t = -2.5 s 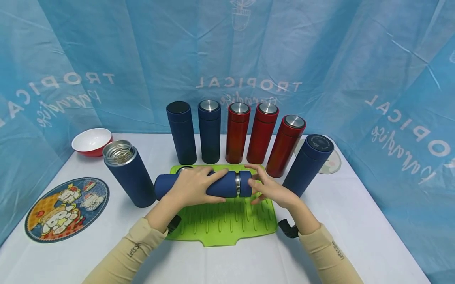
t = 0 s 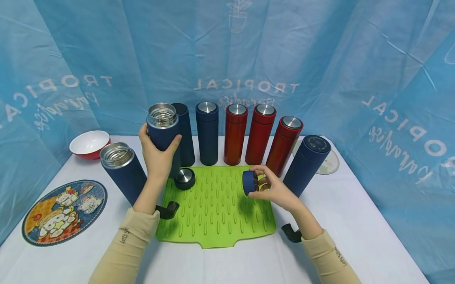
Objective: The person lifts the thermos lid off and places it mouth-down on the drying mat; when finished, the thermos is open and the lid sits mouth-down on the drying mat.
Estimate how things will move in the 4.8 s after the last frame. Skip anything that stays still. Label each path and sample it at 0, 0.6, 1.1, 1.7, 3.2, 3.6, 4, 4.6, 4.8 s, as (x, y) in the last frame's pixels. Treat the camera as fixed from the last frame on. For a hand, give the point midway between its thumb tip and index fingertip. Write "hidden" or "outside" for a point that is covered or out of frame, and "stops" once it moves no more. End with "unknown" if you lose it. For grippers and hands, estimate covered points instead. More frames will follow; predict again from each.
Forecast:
blue thermos body: (168, 144) (159, 142) (153, 145) (150, 150) stops
blue thermos lid: (250, 182) (249, 183) (249, 184) (248, 184) (243, 185) (241, 183) (239, 180) (226, 172) (221, 170)
left hand: (162, 129) (150, 127) (145, 130) (141, 134) (157, 144) (167, 149) (170, 158) (167, 181) (169, 184)
right hand: (245, 180) (244, 181) (244, 182) (244, 183) (238, 183) (236, 180) (234, 178) (220, 170) (214, 168)

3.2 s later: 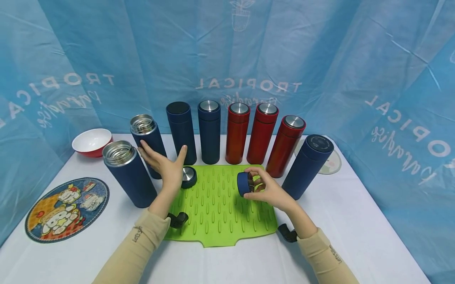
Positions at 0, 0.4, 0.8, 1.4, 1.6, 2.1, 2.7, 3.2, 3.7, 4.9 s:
blue thermos lid: (245, 184) (243, 182) (241, 179) (228, 171) (223, 169) (213, 171) (206, 175) stops
left hand: (160, 142) (169, 148) (172, 157) (169, 180) (171, 183) (174, 185) stops
right hand: (239, 182) (238, 180) (236, 177) (222, 169) (216, 167) (204, 170) (199, 172) (199, 174) (205, 170) (254, 177)

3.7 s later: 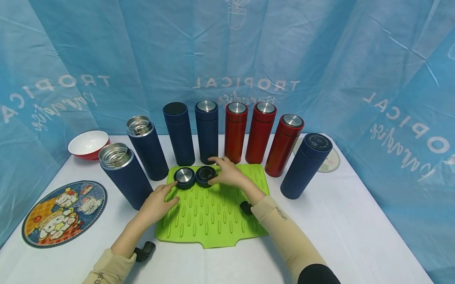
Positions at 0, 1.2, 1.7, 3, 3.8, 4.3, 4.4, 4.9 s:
left hand: (174, 188) (174, 189) (174, 189) (179, 139) (173, 127) stops
right hand: (204, 170) (253, 176) (261, 190) (259, 196) stops

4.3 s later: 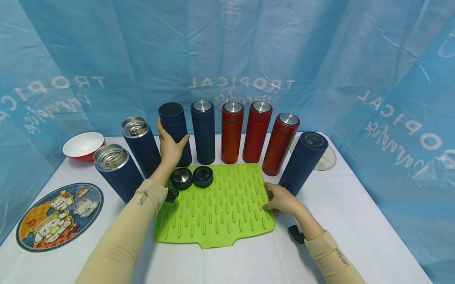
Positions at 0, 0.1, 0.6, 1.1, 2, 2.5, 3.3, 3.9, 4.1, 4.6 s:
blue thermos body: (177, 142) (177, 142) (178, 143) (178, 142) (194, 161) (187, 179) (189, 186) stops
blue thermos lid: (171, 112) (171, 112) (171, 117) (171, 118) (210, 148) (235, 178) (236, 185) stops
left hand: (169, 126) (170, 126) (170, 129) (172, 130) (196, 156) (210, 180) (214, 186) stops
right hand: (256, 195) (256, 195) (256, 195) (257, 195) (256, 195) (246, 168) (229, 177) (229, 180) stops

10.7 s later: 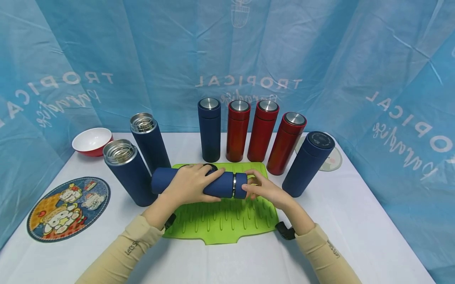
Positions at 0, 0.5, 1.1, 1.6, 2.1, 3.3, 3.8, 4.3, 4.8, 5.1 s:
blue thermos body: (193, 183) (193, 183) (194, 183) (193, 182) (194, 183) (194, 182) (194, 182) (194, 181) (195, 174) (195, 167)
left hand: (218, 184) (218, 185) (219, 185) (217, 184) (217, 183) (217, 183) (217, 183) (215, 181) (212, 171) (208, 162)

